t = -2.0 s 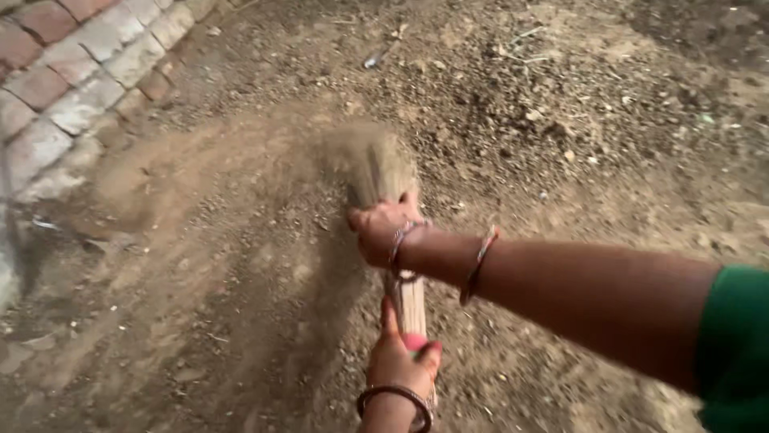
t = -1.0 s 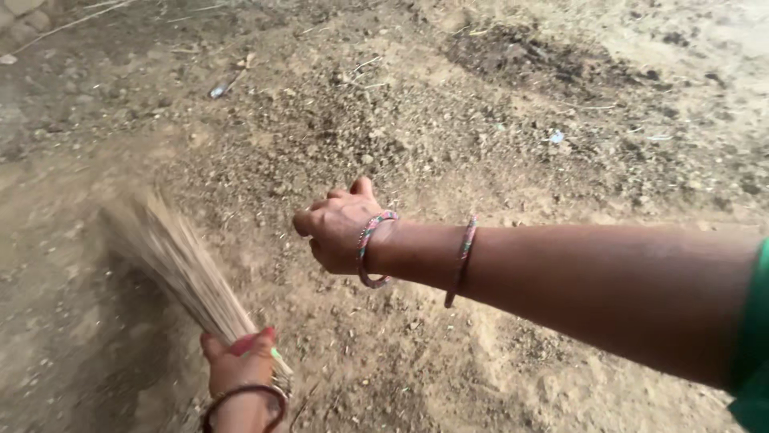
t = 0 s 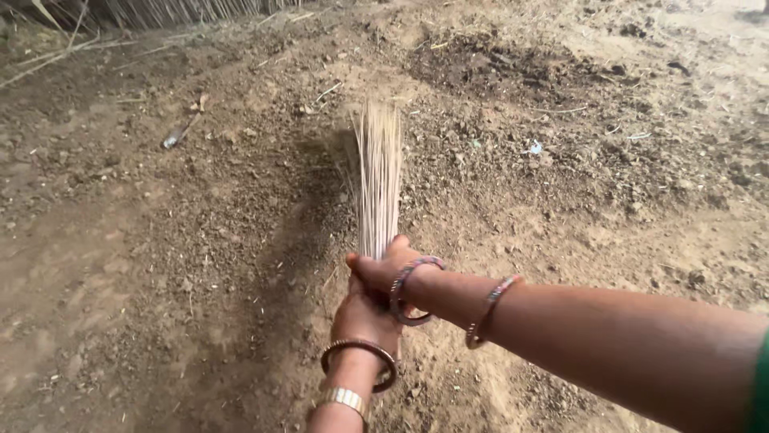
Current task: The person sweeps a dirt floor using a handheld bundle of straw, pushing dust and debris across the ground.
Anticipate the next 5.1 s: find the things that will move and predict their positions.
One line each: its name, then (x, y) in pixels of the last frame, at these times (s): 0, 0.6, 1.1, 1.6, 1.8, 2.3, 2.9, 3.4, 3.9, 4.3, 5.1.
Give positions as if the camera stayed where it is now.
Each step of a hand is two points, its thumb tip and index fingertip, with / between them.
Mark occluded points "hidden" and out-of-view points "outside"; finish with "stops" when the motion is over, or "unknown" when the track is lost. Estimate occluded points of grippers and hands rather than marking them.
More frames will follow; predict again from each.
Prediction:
straw hand broom: (379, 216) (369, 255) (354, 234) (364, 207) (367, 156) (433, 161) (398, 218) (403, 273) (426, 229) (479, 193) (548, 195)
left hand: (380, 271)/(387, 282) (243, 319)/(242, 299) (240, 258)/(216, 258) (234, 199)/(182, 192) (245, 212)/(188, 193) (295, 207)/(252, 183) (392, 207)/(348, 182) (415, 210)/(372, 180) (370, 144)/(344, 150) (336, 140)/(326, 175) (403, 110)/(390, 142)
right hand: (347, 257)/(389, 267) (417, 301)/(430, 284) (376, 283)/(397, 285) (382, 259)/(377, 251) (352, 216)/(375, 213) (424, 203)/(446, 204) (407, 271)/(432, 257) (444, 321)/(453, 301) (468, 304)/(480, 291) (479, 253)/(494, 252) (556, 246)/(569, 243)

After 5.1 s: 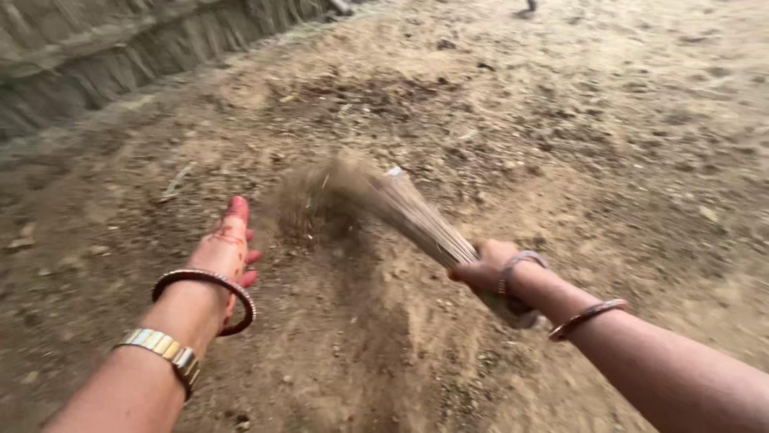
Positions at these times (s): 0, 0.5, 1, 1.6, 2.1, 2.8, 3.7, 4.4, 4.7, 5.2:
straw hand broom: (427, 231) (496, 223) (571, 206) (600, 196) outside (665, 244) (413, 233) (559, 165) (514, 175) (482, 193)
left hand: (238, 200)/(250, 227) (296, 171)/(298, 193) (363, 150)/(357, 180) (432, 143)/(420, 176) (452, 150)/(441, 183) (406, 182)/(396, 205) (348, 214)/(342, 234) (352, 210)/(350, 235) (346, 210)/(340, 235) (328, 204)/(321, 225)
right hand: (447, 282)/(463, 270) (508, 279)/(521, 268) (568, 256)/(587, 260) (610, 255)/(626, 257) (692, 263)/(686, 280) (561, 243)/(552, 264) (431, 267)/(442, 286) (554, 184)/(560, 210) (547, 195)/(558, 226) (473, 214)/(476, 233)

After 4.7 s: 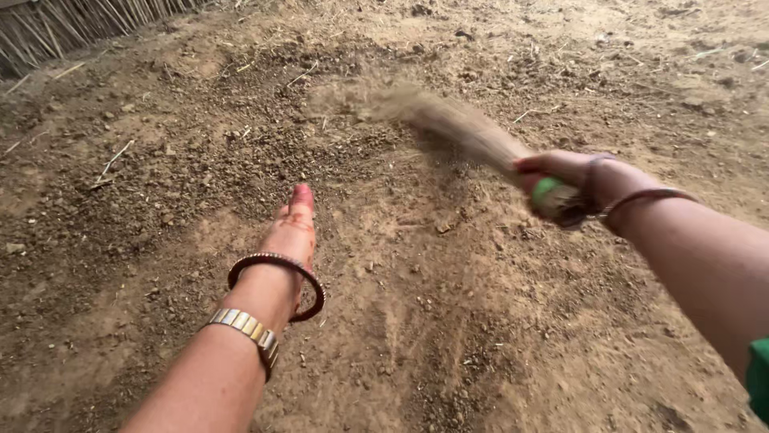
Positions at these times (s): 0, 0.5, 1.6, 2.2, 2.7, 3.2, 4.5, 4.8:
straw hand broom: (487, 144) (452, 163) (399, 222) (410, 218) (579, 157) (493, 153) (292, 184) (152, 149)
left hand: (300, 181)/(300, 209) (280, 175)/(278, 199) (233, 188)/(199, 204) (273, 188)/(242, 201) (251, 204)/(226, 217) (226, 207)/(208, 219) (212, 167)/(209, 193) (159, 166)/(177, 196)
right hand: (519, 164)/(530, 197) (443, 185)/(446, 205) (432, 263)/(453, 275) (460, 263)/(482, 257) (533, 188)/(527, 218) (511, 182)/(514, 207) (313, 228)/(354, 225) (187, 197)/(247, 177)

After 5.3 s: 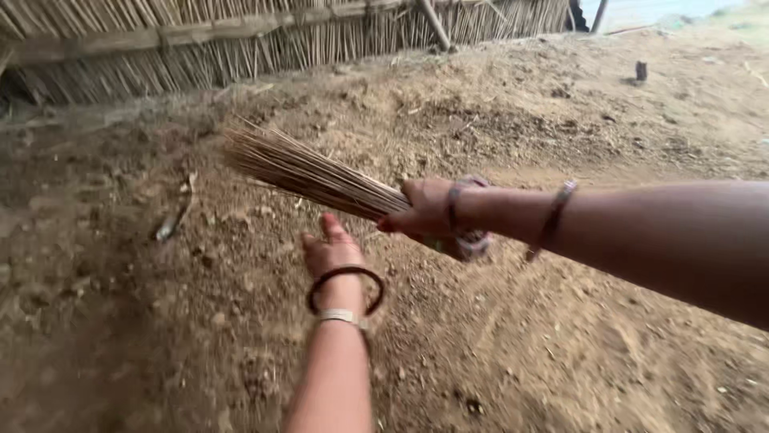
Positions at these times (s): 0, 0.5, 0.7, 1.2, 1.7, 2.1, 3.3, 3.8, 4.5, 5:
straw hand broom: (348, 192) (270, 212) (261, 226) (250, 211) (212, 169) (74, 200) outside outside hidden outside
left hand: (319, 207)/(305, 235) (220, 269)/(211, 295) (201, 276)/(193, 300) (195, 271)/(178, 292) (163, 254)/(224, 262) (48, 289)/(131, 274) outside outside outside outside
right hand: (380, 227)/(412, 211) (319, 254)/(346, 230) (311, 266)/(337, 237) (295, 257)/(332, 236) (196, 198)/(216, 247) (104, 239)/(103, 261) outside outside outside outside

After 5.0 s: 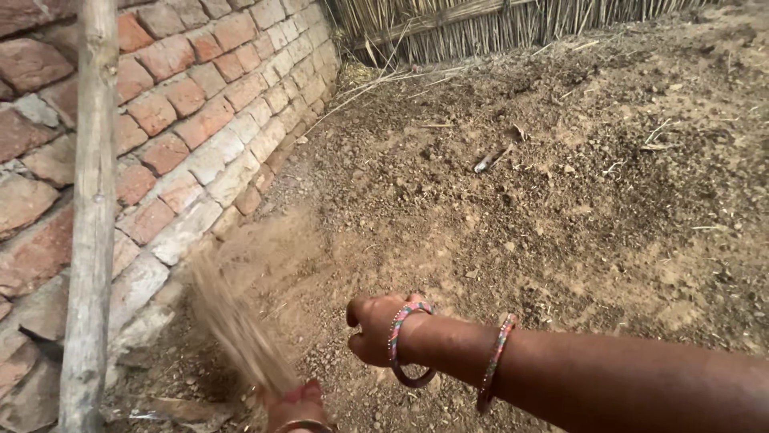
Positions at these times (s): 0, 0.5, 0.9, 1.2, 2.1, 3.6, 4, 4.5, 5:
straw hand broom: (252, 346) (257, 335) (412, 252) (364, 272) (450, 208) (547, 176) (544, 220) (584, 169) (694, 155)
left hand: (323, 379)/(268, 367) (329, 345)/(273, 337) (421, 337)/(379, 294) (403, 318)/(365, 299) (443, 266)/(415, 234) (544, 253)/(501, 232) (582, 263)/(551, 256) (541, 199)/(544, 199) (491, 190)/(437, 192)
right hand: (356, 342)/(357, 323) (367, 333)/(366, 313) (434, 283)/(431, 266) (470, 274)/(466, 259) (527, 240)/(525, 227) (610, 178)/(604, 207) (597, 190)/(601, 230) (615, 221)/(611, 214) (663, 212)/(669, 208)

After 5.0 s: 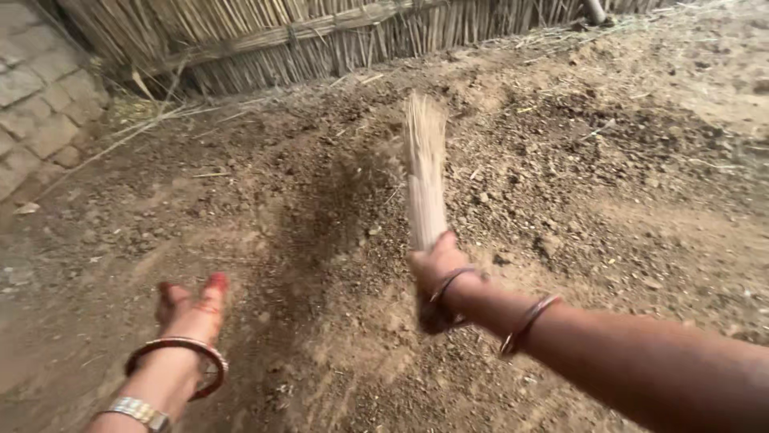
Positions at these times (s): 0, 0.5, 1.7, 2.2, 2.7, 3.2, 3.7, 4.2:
straw hand broom: (428, 214) (438, 224) (469, 233) (417, 257) (521, 262) (529, 286) (509, 256) (584, 225)
left hand: (227, 274)/(165, 281) (239, 272)/(180, 273) (338, 243)/(293, 174) (333, 268)/(323, 189) (374, 271)/(361, 205) (377, 284)/(371, 232) (406, 273)/(405, 200) (455, 266)/(450, 192)
right hand: (407, 278)/(417, 269) (421, 266)/(433, 271) (470, 283)/(486, 273) (453, 315)/(456, 269) (597, 310)/(593, 289) (624, 339)/(618, 298) (574, 322)/(581, 286) (642, 301)/(656, 278)

